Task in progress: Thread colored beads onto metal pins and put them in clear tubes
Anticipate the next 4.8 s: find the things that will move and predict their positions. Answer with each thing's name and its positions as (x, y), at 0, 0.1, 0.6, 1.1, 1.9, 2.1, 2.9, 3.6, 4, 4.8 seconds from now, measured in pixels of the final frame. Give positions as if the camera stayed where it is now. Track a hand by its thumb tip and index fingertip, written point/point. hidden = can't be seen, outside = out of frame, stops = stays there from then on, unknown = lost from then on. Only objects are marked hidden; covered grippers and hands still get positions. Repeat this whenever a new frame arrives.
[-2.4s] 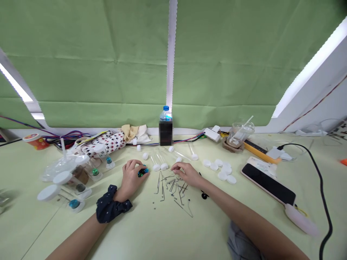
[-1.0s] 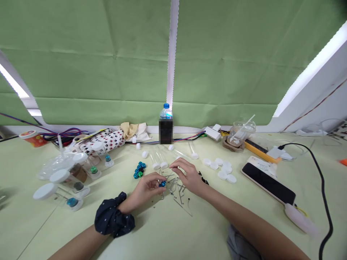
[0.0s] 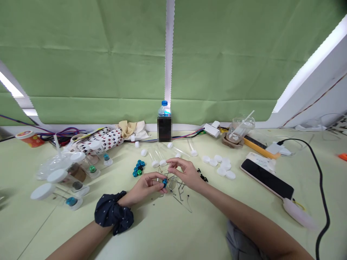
blue metallic bead: (164, 182) (164, 181) (155, 169) stops
straight metal pin: (166, 174) (165, 174) (155, 161) stops
left hand: (164, 185)/(168, 180) (163, 183)/(166, 178) (155, 172)/(156, 167) stops
right hand: (169, 169)/(166, 162) (170, 168)/(167, 158) (182, 183)/(180, 185) (194, 176)/(190, 177) (184, 186)/(184, 188) (183, 185)/(182, 187) (189, 185)/(187, 190) (190, 186)/(188, 188) (178, 182)/(175, 186) (171, 184)/(164, 185)

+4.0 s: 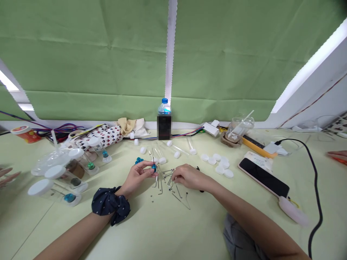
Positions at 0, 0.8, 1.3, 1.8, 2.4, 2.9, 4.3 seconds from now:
right hand: (177, 180)/(173, 183) (170, 181)/(163, 183) (170, 181)/(162, 184) (170, 181)/(164, 185) (171, 182)/(164, 184) (171, 181)/(164, 183) (169, 171)/(159, 170)

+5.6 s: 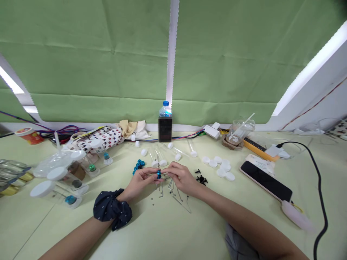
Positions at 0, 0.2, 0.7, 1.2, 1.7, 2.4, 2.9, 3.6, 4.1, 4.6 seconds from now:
left hand: (157, 175)/(160, 171) (157, 176)/(159, 172) (158, 178)/(158, 174) (159, 178)/(158, 174) (158, 179)/(157, 174) (159, 182)/(157, 177) stops
right hand: (169, 173)/(160, 172) (169, 174)/(160, 173) (169, 174)/(160, 174) (168, 174)/(159, 174) (168, 174)/(165, 175) (169, 174)/(167, 176) (169, 174)/(167, 177) (169, 174)/(167, 178) stops

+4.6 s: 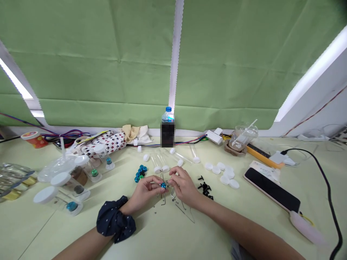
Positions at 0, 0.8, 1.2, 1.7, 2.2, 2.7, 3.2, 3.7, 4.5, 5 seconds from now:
straight metal pin: (163, 178) (164, 178) (164, 178) (162, 177) (159, 174) (158, 173) (159, 173) (160, 174) stops
left hand: (164, 190)/(162, 186) (164, 190)/(163, 186) (163, 189)/(162, 185) (163, 188)/(162, 183) (161, 185)/(159, 181) (160, 183)/(158, 179) (160, 184)/(159, 180) (161, 186)/(160, 181) stops
right hand: (172, 180)/(172, 186) (169, 180)/(173, 190) (168, 179)/(170, 191) (168, 178)/(169, 190) (169, 179)/(170, 178) (173, 175)/(173, 177) (172, 176)/(174, 179) (172, 178)/(171, 176) (171, 180)/(170, 182) (172, 180)/(170, 182)

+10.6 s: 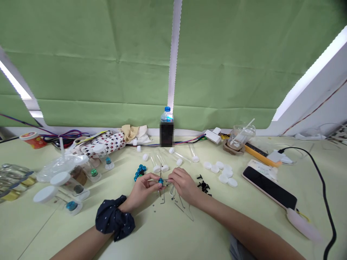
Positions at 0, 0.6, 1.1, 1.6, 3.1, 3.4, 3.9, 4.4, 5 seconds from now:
straight metal pin: (160, 173) (161, 174) (161, 175) (161, 175) (155, 169) (155, 171) (153, 172) hidden hidden
left hand: (161, 185)/(160, 181) (161, 185)/(161, 180) (162, 186)/(161, 181) (162, 186)/(161, 181) (158, 178)/(158, 174) stops
right hand: (171, 179)/(169, 183) (170, 179)/(170, 182) (171, 180)/(170, 184) (171, 180)/(170, 184) (172, 180)/(173, 183) (172, 181)/(173, 184) (173, 183)/(175, 183) (204, 175)/(199, 174) (200, 173)/(196, 175)

